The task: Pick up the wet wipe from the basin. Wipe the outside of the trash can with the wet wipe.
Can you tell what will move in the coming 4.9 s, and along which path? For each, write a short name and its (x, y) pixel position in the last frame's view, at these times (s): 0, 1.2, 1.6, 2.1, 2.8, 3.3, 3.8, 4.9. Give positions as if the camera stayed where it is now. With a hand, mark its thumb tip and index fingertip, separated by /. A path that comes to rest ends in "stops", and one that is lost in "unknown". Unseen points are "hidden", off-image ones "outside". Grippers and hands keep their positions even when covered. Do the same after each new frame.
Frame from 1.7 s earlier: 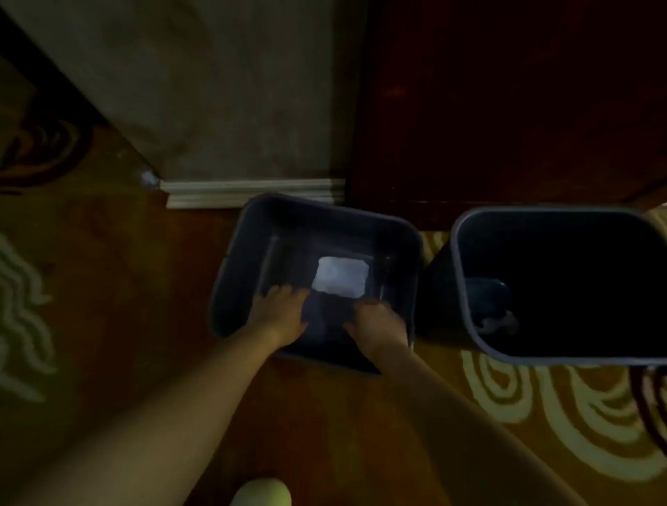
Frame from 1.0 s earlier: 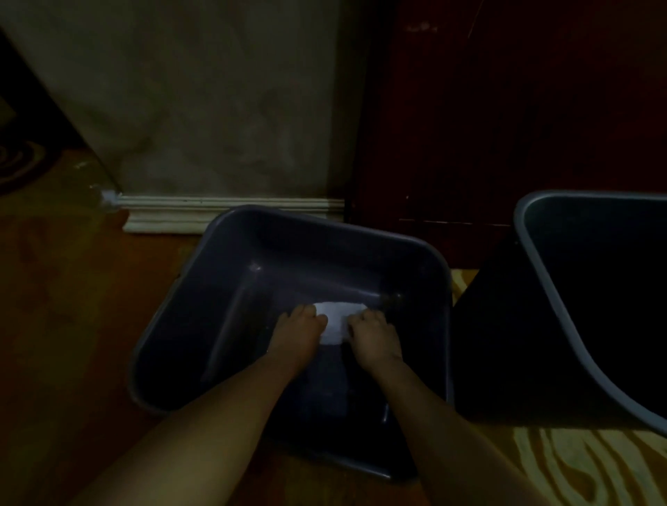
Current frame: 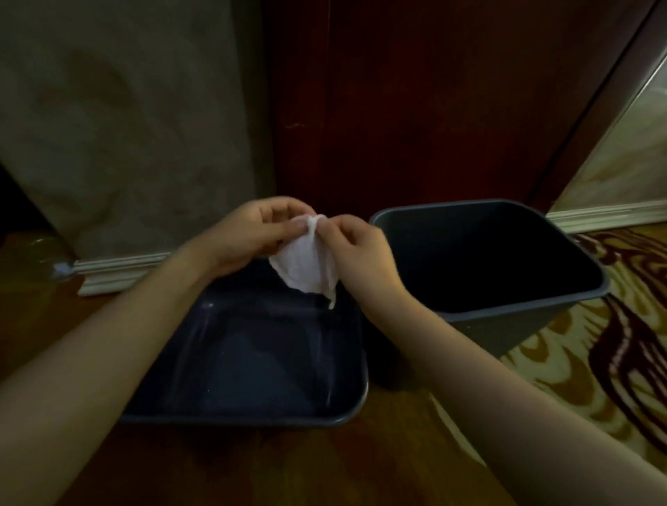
white wet wipe: (307, 261) (594, 405) (601, 309) (538, 287) (444, 338) (416, 373) (398, 342) (483, 316)
gray plastic trash can: (479, 287) (439, 296) (460, 330) (485, 381) (503, 406) (504, 407) (510, 404) (482, 394)
left hand: (314, 220)/(322, 218) (521, 304)/(506, 317) (486, 239)/(493, 259) (486, 286)/(501, 301) (444, 302)/(455, 306) (440, 304)/(454, 313) (441, 298)/(455, 314) (455, 286)/(467, 299)
right hand: (321, 216)/(314, 238) (630, 397)/(606, 390) (638, 323)/(631, 289) (548, 288)/(552, 256) (420, 364)/(421, 323) (420, 428)/(398, 388) (402, 390)/(390, 342) (464, 332)/(465, 310)

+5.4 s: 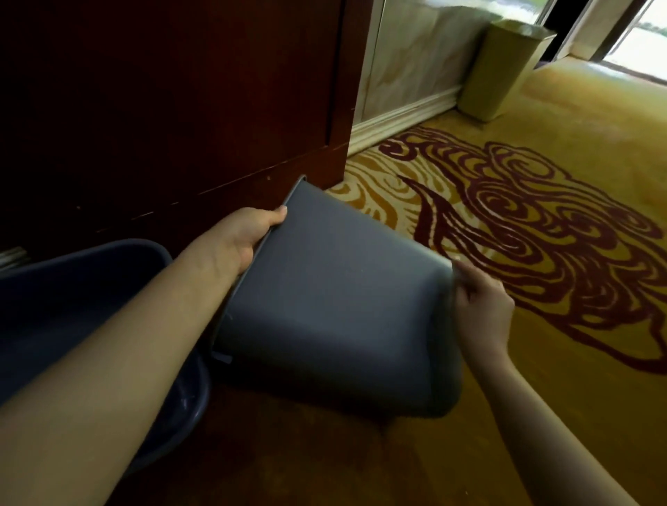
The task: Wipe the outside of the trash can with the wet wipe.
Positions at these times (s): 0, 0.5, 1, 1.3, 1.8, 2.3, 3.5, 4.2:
white wet wipe: (354, 262) (397, 281) (291, 236) (438, 281) (333, 143) (418, 211) (209, 197) (247, 192)
gray plastic trash can: (342, 303) (321, 267) (343, 264) (334, 265) (345, 240) (317, 255) (323, 262) (322, 263)
left hand: (291, 209)/(298, 223) (244, 193)/(259, 206) (263, 194)/(287, 206) (256, 198)/(278, 207) (279, 210)/(301, 206) (218, 257)/(244, 243) (222, 178)/(233, 190) (219, 179)/(239, 184)
right hand: (461, 281)/(459, 255) (385, 318)/(386, 284) (288, 259)/(285, 234) (428, 291)/(431, 276) (334, 164)/(342, 123) (405, 238)/(415, 204) (218, 235)/(207, 198) (252, 220)/(246, 191)

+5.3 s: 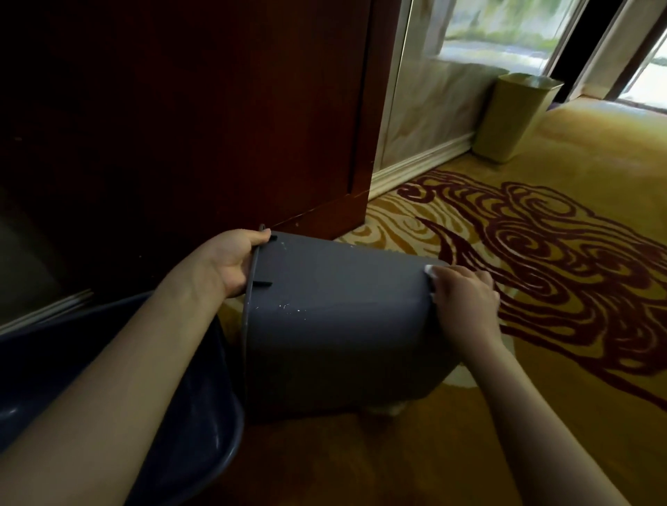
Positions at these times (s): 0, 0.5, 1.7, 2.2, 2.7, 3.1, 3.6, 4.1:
white wet wipe: (430, 273) (327, 211) (327, 259) (464, 313) (299, 298) (467, 342) (304, 272) (434, 305)
gray plastic trash can: (349, 318) (372, 287) (359, 294) (353, 292) (361, 293) (360, 288) (371, 289) (367, 282)
left hand: (275, 234)/(283, 243) (293, 217)/(314, 215) (281, 232)/(304, 231) (279, 230)/(300, 230) (280, 229)/(303, 231) (285, 223)/(304, 225) (297, 223)/(319, 233) (305, 199)/(314, 217)
right hand: (435, 280)/(430, 260) (336, 217)/(334, 192) (330, 266)/(333, 238) (464, 320)/(477, 301) (296, 325)/(310, 279) (468, 353)/(485, 329) (305, 288)/(319, 251) (440, 313)/(447, 294)

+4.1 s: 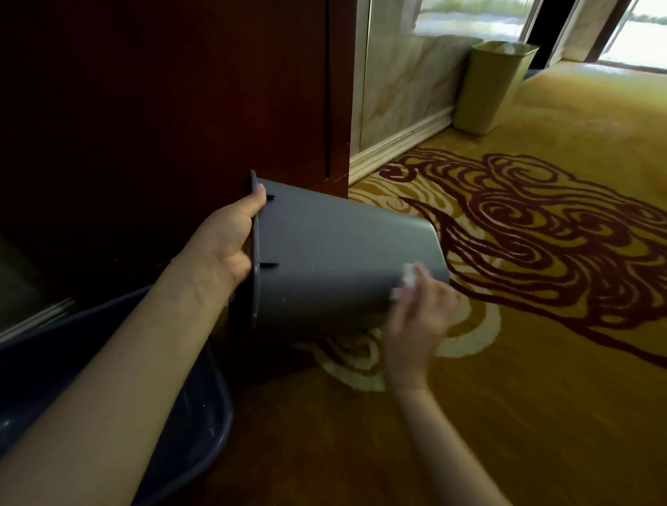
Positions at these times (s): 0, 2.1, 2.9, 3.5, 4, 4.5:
white wet wipe: (406, 278) (476, 331) (445, 230) (450, 330) (319, 263) (445, 302)
gray plastic trash can: (339, 261) (413, 267) (424, 256) (377, 284) (364, 261) (345, 273)
left hand: (267, 184)/(279, 201) (459, 146)/(436, 158) (372, 240)/(406, 226) (338, 231)/(350, 240) (311, 225)/(329, 246) (286, 244)/(308, 251)
right hand: (413, 285)/(420, 265) (480, 329)/(479, 319) (450, 226)/(448, 213) (455, 334)/(455, 323) (321, 271)/(319, 253) (445, 301)/(447, 296)

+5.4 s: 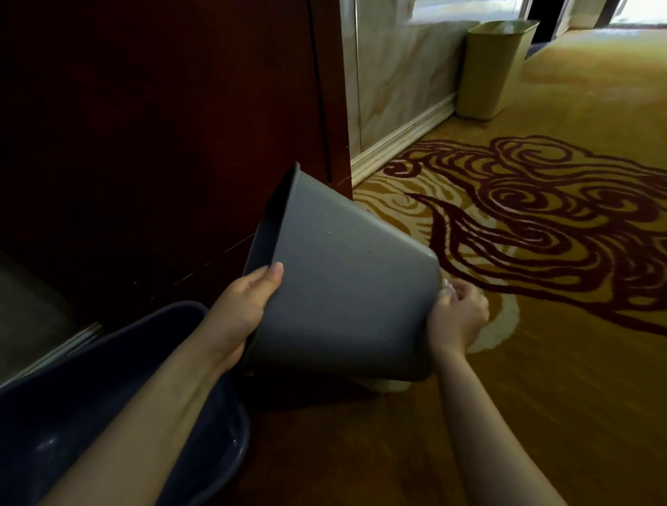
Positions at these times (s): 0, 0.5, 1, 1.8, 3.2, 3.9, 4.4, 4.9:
white wet wipe: (447, 288) (361, 231) (398, 238) (313, 318) (420, 271) (369, 268) (408, 292) (281, 315)
gray plastic trash can: (344, 282) (339, 281) (335, 285) (337, 283) (339, 269) (344, 271) (341, 268) (343, 273)
left hand: (280, 264)/(303, 268) (280, 275)/(304, 277) (275, 269)/(298, 273) (275, 249)/(299, 261) (280, 276)/(303, 278) (281, 273)/(312, 278) (282, 263)/(313, 272) (276, 265)/(288, 299)
right hand: (450, 286)/(451, 280) (361, 237)/(364, 222) (399, 239)/(398, 227) (312, 325)/(313, 307) (420, 272)/(423, 266) (364, 269)/(368, 257) (414, 289)/(413, 284) (276, 329)/(275, 314)

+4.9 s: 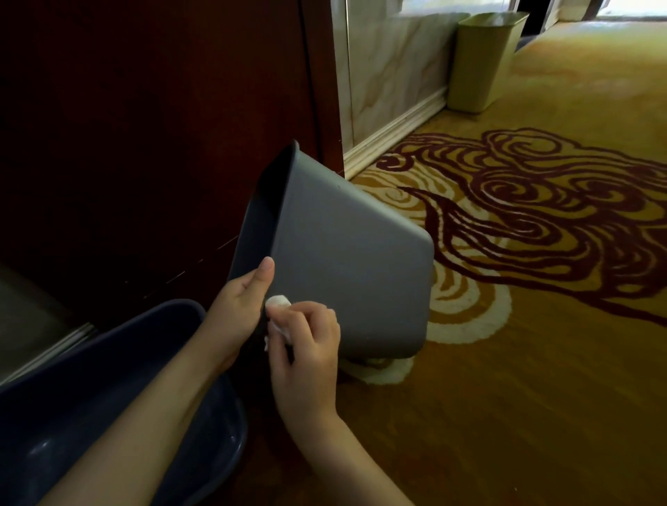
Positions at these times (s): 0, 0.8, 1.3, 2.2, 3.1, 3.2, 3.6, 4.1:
white wet wipe: (277, 309) (346, 328) (422, 329) (380, 203) (300, 168) (293, 170) (336, 207) (387, 210)
gray plastic trash can: (339, 266) (332, 261) (332, 266) (327, 260) (331, 264) (325, 264) (315, 268) (313, 266)
left hand: (271, 259)/(284, 293) (276, 249)/(303, 265) (267, 261)/(291, 268) (264, 307)/(282, 277) (296, 222)/(320, 187) (289, 227)/(312, 189) (281, 238)/(302, 196) (296, 237)/(316, 194)
right hand: (273, 323)/(271, 308) (348, 332)/(347, 319) (425, 326)/(425, 321) (387, 192)/(385, 181) (299, 171)/(298, 148) (288, 188)/(291, 152) (340, 223)/(339, 189) (389, 218)/(396, 192)

